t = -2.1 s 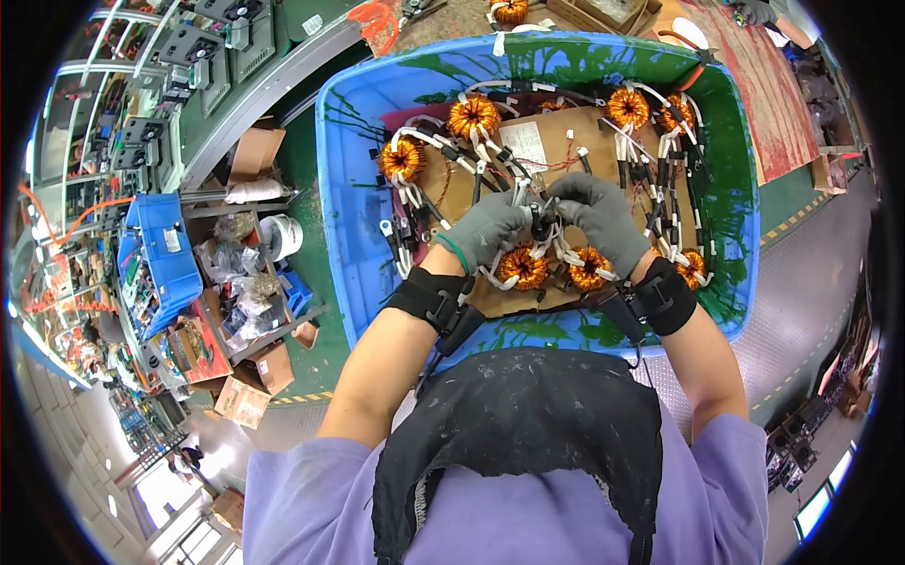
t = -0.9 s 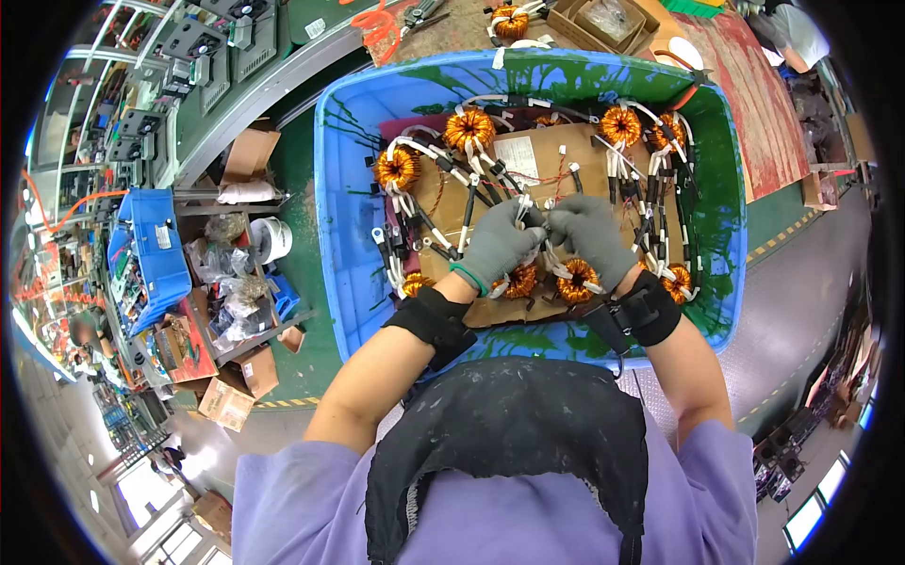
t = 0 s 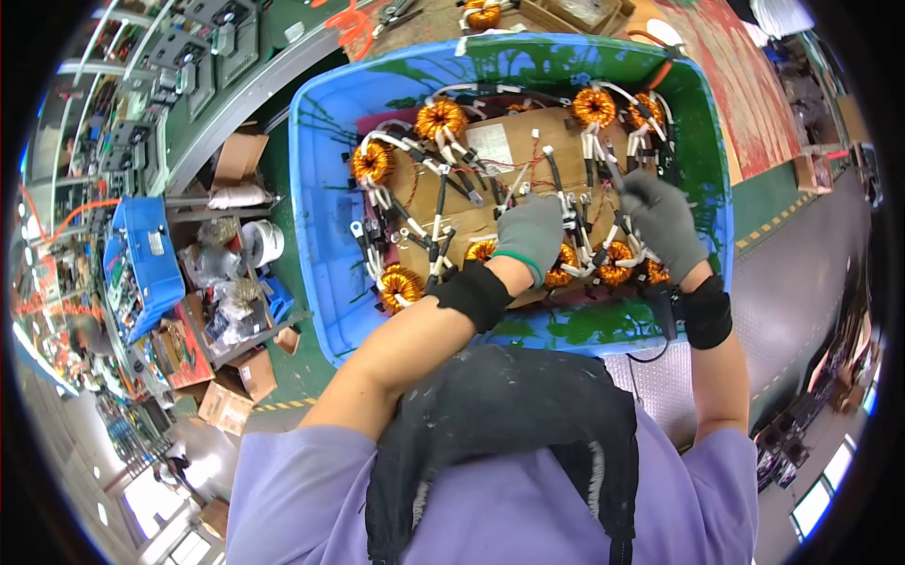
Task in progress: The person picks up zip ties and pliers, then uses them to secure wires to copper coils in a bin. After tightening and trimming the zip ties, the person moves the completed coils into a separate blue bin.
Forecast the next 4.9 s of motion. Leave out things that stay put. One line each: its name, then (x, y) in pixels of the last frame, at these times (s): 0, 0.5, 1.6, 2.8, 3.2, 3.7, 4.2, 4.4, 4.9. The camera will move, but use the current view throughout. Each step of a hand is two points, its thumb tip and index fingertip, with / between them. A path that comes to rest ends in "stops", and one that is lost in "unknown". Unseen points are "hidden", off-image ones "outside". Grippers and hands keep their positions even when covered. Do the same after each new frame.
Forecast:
copper coil with black and white leads: (557, 264) (557, 264) (545, 265) (539, 273) (538, 269) (537, 264) (545, 268) stops
left hand: (544, 221)/(540, 213) (528, 221)/(532, 210) (511, 208)/(496, 193) (514, 213)/(502, 205) (509, 206)/(506, 207) (506, 206)/(494, 204) (507, 213)/(509, 201) (508, 213)/(513, 198) (511, 222)/(511, 191)
right hand: (626, 194)/(622, 187) (606, 239)/(602, 233) (558, 263)/(554, 258) (539, 265)/(538, 255) (523, 253)/(522, 236) (543, 251)/(539, 233) (533, 247)/(528, 247) (554, 215)/(547, 214) (525, 208)/(518, 200)

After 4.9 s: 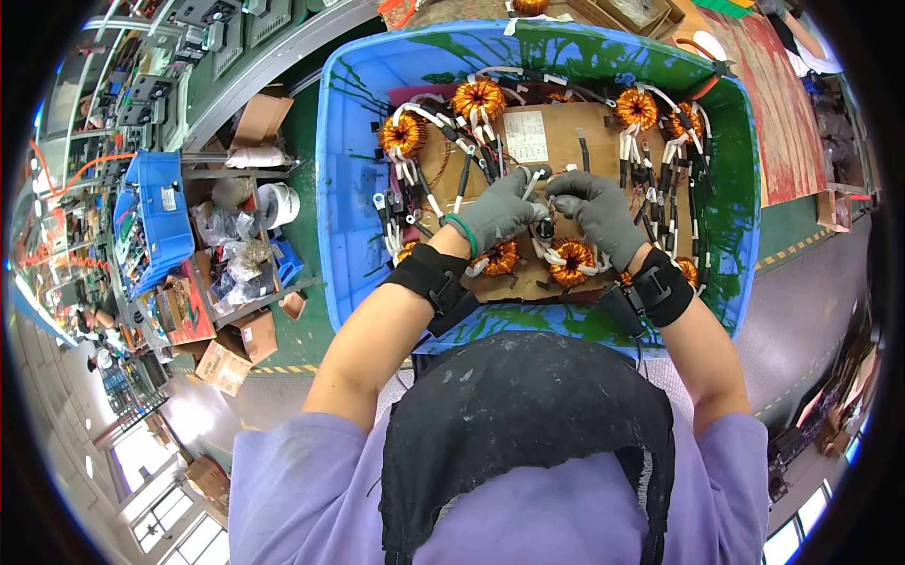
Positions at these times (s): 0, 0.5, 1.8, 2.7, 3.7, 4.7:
copper coil with black and white leads: (571, 263) (570, 262) (569, 256) (570, 251) (563, 244) (563, 244)
white zip tie: hidden hidden hidden hidden (559, 167) (445, 88)
left hand: (541, 213)/(544, 181) (544, 213)/(548, 177) (550, 212)/(551, 203) (555, 204)/(559, 184) (422, 160)/(416, 154) (434, 287)/(423, 217)
right hand: (556, 201)/(551, 192) (555, 205)/(548, 196) (568, 193)/(568, 192) (580, 203)/(580, 207) (554, 169)/(552, 164) (424, 231)/(403, 236)

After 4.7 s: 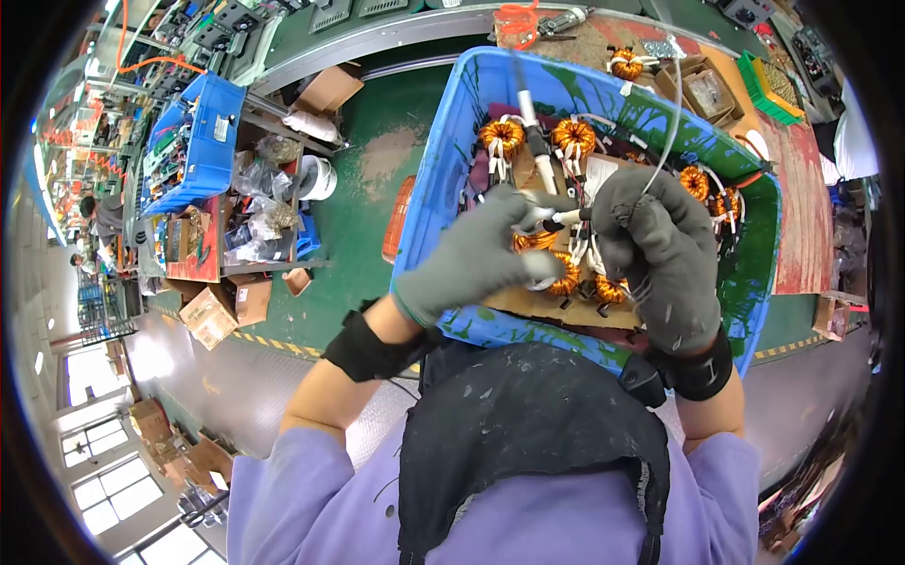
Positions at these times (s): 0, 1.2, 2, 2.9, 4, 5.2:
copper coil with black and white leads: (533, 240) (539, 220) (520, 277) (522, 280) (523, 284) (521, 295)
white zip tie: (674, 124) (710, 164) (561, 259) (558, 259) (551, 259) hidden
left hand: (560, 264)/(556, 208) (579, 179)/(571, 156) (533, 183)/(536, 193) (530, 183)/(533, 189) (540, 210)/(536, 215) (537, 218)/(546, 227)
right hand: (625, 202)/(600, 203) (691, 214)/(683, 196) (579, 286)/(565, 275) (573, 288)/(557, 278) (556, 275)/(552, 270) (559, 221)/(554, 215)

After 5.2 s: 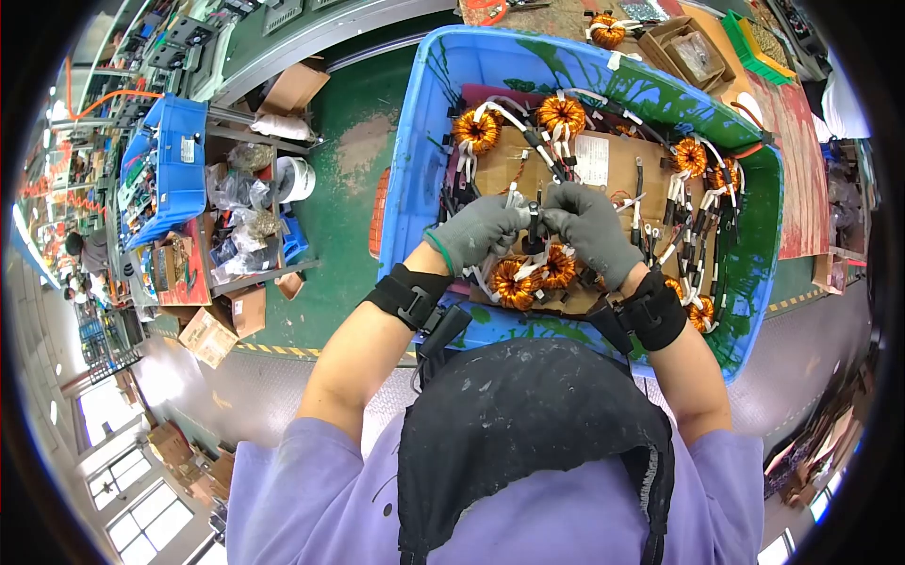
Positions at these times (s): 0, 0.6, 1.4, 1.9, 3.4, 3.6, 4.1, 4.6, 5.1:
copper coil with black and white leads: (516, 282) (515, 273) (465, 260) (434, 253) stops
copper coil with black and white leads: (673, 291) (673, 291) (673, 291) (666, 299) (635, 226) stops
left hand: (526, 214)/(537, 222) (520, 229)/(520, 226) (699, 251)/(698, 233) (677, 260)/(663, 238) (655, 186)/(646, 174) (653, 175)/(648, 176) (655, 177)/(648, 187) (643, 182)/(645, 185) (647, 187)/(646, 186)
right hand: (551, 215)/(545, 208) (619, 150)/(609, 152) (739, 261)/(743, 242) (722, 292)/(719, 282) (700, 288)/(693, 281) (701, 280)/(693, 273) (698, 267)/(691, 266) (703, 266)/(696, 264) (684, 236)/(679, 230)

